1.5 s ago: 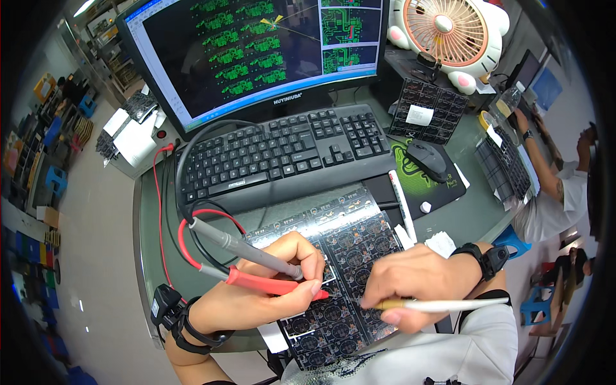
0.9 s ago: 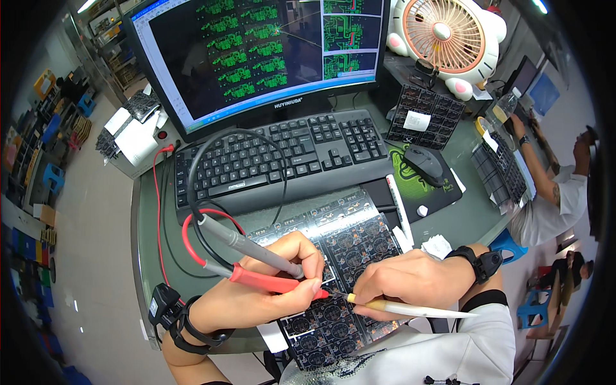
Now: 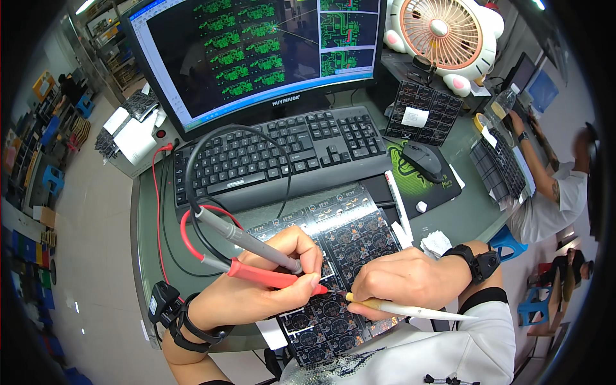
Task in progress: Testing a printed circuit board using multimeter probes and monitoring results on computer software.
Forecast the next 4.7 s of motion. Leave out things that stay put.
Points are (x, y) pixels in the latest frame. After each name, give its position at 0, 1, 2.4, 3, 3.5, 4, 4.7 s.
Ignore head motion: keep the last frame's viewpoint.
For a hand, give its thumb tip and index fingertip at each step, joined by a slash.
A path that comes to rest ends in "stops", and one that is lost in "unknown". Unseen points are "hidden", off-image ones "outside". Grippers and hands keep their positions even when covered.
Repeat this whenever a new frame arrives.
gray multimeter probe: (249, 242) (248, 242) (249, 239) (323, 201) (401, 233) (400, 233) (243, 220)
white-handled craft knife: hidden (395, 322) (396, 321) (380, 265) (412, 259) (410, 258) (408, 303)
left hand: (323, 281)/(307, 271) (321, 283)/(307, 271) (320, 280)/(304, 269) (314, 281)/(318, 254) (316, 282)/(308, 259) (317, 284)/(313, 256) (319, 285)/(303, 267)

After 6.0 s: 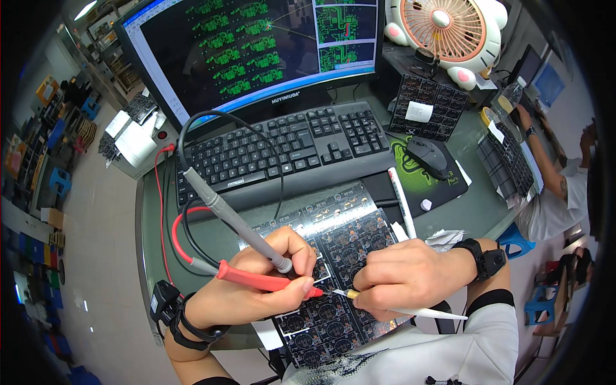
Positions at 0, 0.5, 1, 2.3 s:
red multimeter probe: (266, 282) (264, 278) (263, 281) (223, 222)
gray multimeter probe: (238, 221) (238, 219) (235, 227) (223, 159)
white-handled craft knife: (404, 309) (418, 293) (374, 175) (473, 198)
left hand: (314, 286)/(297, 269) (314, 283)/(297, 267) (312, 281)/(296, 267) (267, 229)/(292, 257)
right hand: (374, 307)/(374, 296) (377, 283)/(374, 275) (359, 161)/(356, 157) (448, 178)/(393, 159)

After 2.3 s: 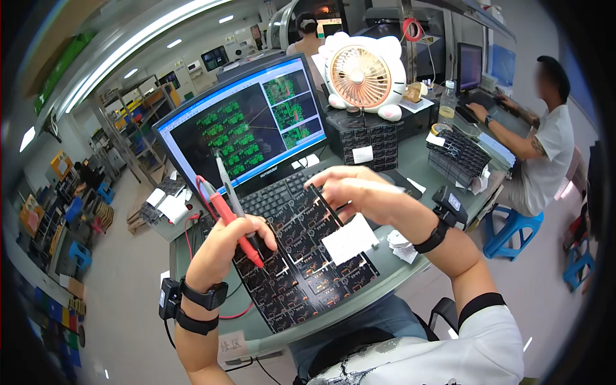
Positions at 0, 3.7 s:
red multimeter probe: (234, 224) (236, 287)
gray multimeter probe: (232, 194) (226, 283)
white-handled craft knife: (371, 186) (494, 156)
black circuit board panel: (306, 262) (453, 135)
right hand: (334, 179)/(315, 183) (487, 146)/(486, 141)

